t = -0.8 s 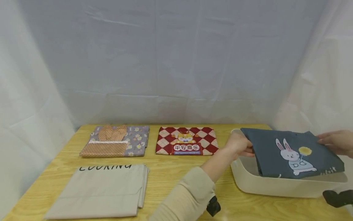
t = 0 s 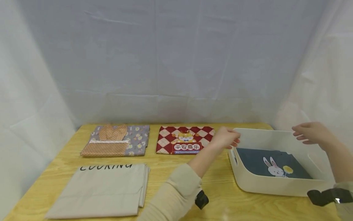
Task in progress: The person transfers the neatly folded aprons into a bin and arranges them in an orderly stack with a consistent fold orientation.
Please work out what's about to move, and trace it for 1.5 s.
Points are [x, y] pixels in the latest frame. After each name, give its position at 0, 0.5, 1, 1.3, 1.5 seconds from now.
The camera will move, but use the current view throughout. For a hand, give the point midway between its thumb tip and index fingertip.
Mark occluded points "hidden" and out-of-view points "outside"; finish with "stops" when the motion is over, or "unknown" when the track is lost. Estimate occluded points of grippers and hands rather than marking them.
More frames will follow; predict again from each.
left hand: [234, 135] [216, 133] [202, 134] [193, 134] [186, 133]
right hand: [284, 128] [266, 124] [249, 121] [237, 122] [229, 121]

